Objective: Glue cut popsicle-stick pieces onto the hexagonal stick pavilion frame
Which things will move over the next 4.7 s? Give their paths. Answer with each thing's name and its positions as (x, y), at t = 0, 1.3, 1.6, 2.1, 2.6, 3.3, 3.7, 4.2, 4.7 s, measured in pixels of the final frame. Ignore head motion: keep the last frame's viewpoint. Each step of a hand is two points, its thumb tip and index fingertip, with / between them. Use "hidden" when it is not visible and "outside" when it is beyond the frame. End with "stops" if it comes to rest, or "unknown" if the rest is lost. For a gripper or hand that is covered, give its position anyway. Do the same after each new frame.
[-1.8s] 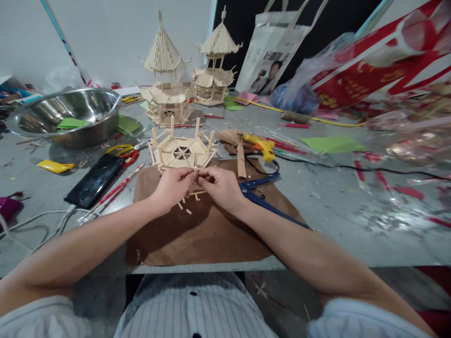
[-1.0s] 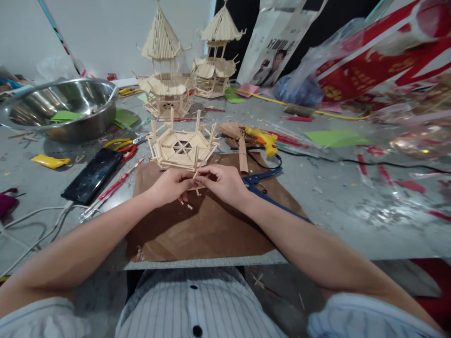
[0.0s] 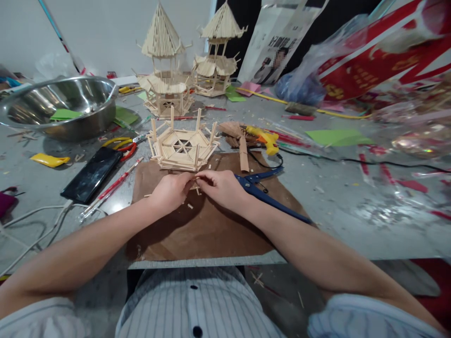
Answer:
yellow hot glue gun: (266, 138) hidden (265, 134) (268, 132) (281, 117) (235, 161) (226, 168) stops
short cut wooden stick piece: (195, 177) (194, 168) (194, 167) (192, 165) (193, 165) (191, 169) stops
left hand: (190, 182)/(193, 183) (189, 173)/(190, 173) (191, 169)/(190, 174) (189, 164)/(188, 167) (189, 165)/(188, 168) (185, 169)/(183, 172) stops
right hand: (199, 181)/(192, 180) (239, 140)/(235, 141) (266, 140)/(270, 140) (255, 143)/(258, 140) (261, 131)/(262, 128) (227, 174)/(232, 170) (223, 176)/(229, 171) (227, 175)/(230, 170) (227, 175)/(230, 169)

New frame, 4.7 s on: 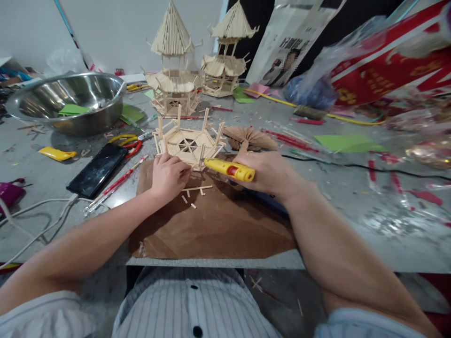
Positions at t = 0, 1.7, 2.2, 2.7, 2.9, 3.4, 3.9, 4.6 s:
yellow hot glue gun: (231, 170) hidden hidden (228, 138) (228, 138) (228, 140) stops
left hand: (190, 169)/(189, 171) (194, 163)/(192, 168) (195, 163)/(192, 167) stops

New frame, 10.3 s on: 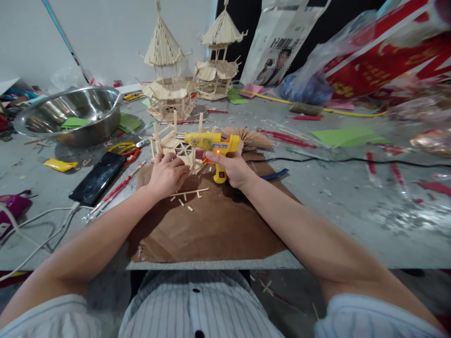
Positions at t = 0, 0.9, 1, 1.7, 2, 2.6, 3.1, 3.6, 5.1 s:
yellow hot glue gun: (216, 145) (217, 144) (221, 141) (262, 121) (265, 125) (260, 128) (262, 139) (250, 143) (252, 145)
left hand: (190, 174)/(188, 172) (189, 173)/(188, 170) (187, 173)/(187, 168) (158, 157)/(166, 152) (142, 143)/(149, 140) (180, 175)/(186, 169) (176, 171)/(181, 165) (185, 170)/(185, 171) (187, 170)/(184, 172)
right hand: (204, 154)/(201, 144) (205, 152)/(201, 143) (210, 149)/(205, 144) (255, 123)/(249, 132) (261, 120)/(250, 131) (260, 119)/(246, 135) (260, 130)/(251, 140) (252, 138)/(264, 145) (191, 174)/(194, 179)

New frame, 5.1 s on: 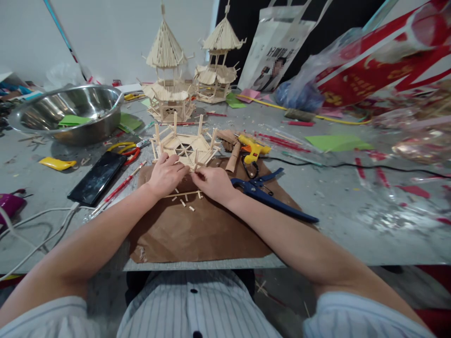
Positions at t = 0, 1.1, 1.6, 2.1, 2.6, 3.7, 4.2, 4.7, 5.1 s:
yellow hot glue gun: (253, 147) (253, 147) (253, 147) (253, 147) (253, 147) (253, 147) (251, 146) (258, 135) (270, 126)
brown folded paper umbrella: (233, 146) (233, 146) (233, 146) (233, 146) (233, 146) (233, 146) (233, 146) (239, 135) (251, 132)
right hand: (193, 175)/(195, 180) (194, 174)/(195, 182) (194, 174)/(195, 180) (196, 176)/(194, 179) (197, 177)/(193, 180) (221, 157)/(217, 159) (251, 141)/(263, 149) (249, 145)/(268, 136) (252, 146)/(258, 135)

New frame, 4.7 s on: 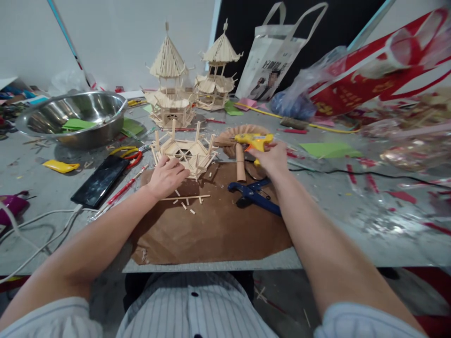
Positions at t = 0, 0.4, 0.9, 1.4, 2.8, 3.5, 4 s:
yellow hot glue gun: (256, 142) (267, 134) (262, 141) (247, 165) (229, 176) (232, 176) (227, 179)
brown folded paper umbrella: (238, 142) (250, 139) (237, 152) (241, 154) stops
right hand: (248, 151)/(266, 142) (251, 152)/(256, 142) (246, 157)/(248, 150) (241, 181)/(236, 172) (226, 187)/(236, 187) (228, 188)/(235, 187) (225, 192)/(226, 189)

